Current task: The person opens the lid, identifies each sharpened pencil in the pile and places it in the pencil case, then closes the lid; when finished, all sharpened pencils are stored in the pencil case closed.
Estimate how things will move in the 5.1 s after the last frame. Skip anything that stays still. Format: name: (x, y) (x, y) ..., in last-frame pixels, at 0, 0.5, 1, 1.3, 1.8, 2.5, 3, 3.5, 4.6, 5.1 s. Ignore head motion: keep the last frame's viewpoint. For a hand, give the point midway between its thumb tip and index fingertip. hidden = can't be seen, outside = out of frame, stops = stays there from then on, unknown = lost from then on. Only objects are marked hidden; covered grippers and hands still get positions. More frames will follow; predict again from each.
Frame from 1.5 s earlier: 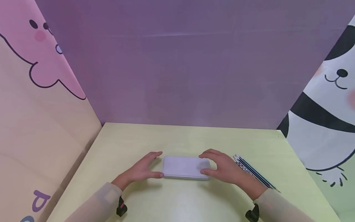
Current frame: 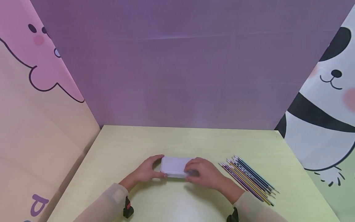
right hand: (192, 173) (192, 168) (193, 167) (192, 166) (204, 163) (214, 157) (212, 146) (210, 143) (236, 153) (254, 165)

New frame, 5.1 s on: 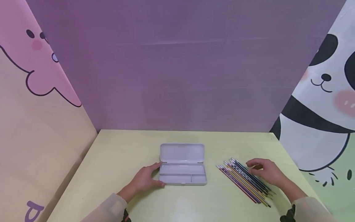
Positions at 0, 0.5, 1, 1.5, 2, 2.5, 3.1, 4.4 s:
light blue pencil: (254, 176) (254, 176) (256, 174) (256, 172) (243, 163) (207, 157) (187, 163) (184, 172)
right hand: (250, 166) (254, 168) (253, 167) (254, 167) (240, 155) (206, 152) (189, 161) (189, 169)

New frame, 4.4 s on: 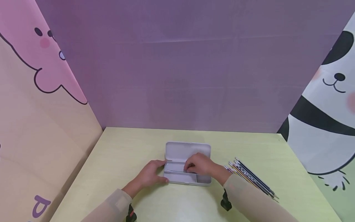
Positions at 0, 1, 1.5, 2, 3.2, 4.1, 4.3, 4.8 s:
black patterned pencil: (257, 178) (257, 178) (257, 178) (257, 178) (255, 173) (230, 157) (214, 154) (192, 161)
right hand: (193, 169) (217, 159) (248, 161) (257, 169) (258, 170) (234, 156) (220, 154) (199, 161)

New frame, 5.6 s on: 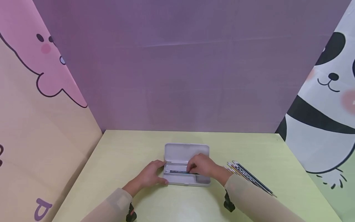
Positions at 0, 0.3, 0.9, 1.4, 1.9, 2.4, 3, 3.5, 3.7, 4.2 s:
blue and white striped pencil: (255, 179) (255, 179) (255, 179) (255, 179) (255, 179) (255, 179) (257, 177) (252, 171) (242, 164) (205, 159)
right hand: (196, 170) (196, 170) (204, 161) (234, 159) (253, 167) (254, 169) (253, 169) (249, 164) (239, 158) (204, 154)

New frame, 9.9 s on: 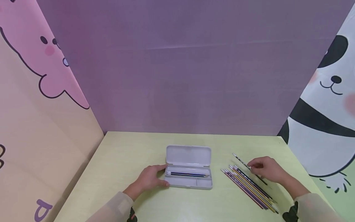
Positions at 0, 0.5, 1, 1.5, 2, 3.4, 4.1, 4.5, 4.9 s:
dark blue patterned pencil: (251, 170) (224, 157) (195, 159) (188, 168) (188, 172) stops
right hand: (252, 166) (227, 155) (201, 157) (194, 165) (194, 168) (224, 160) (253, 173) (255, 176) (255, 176)

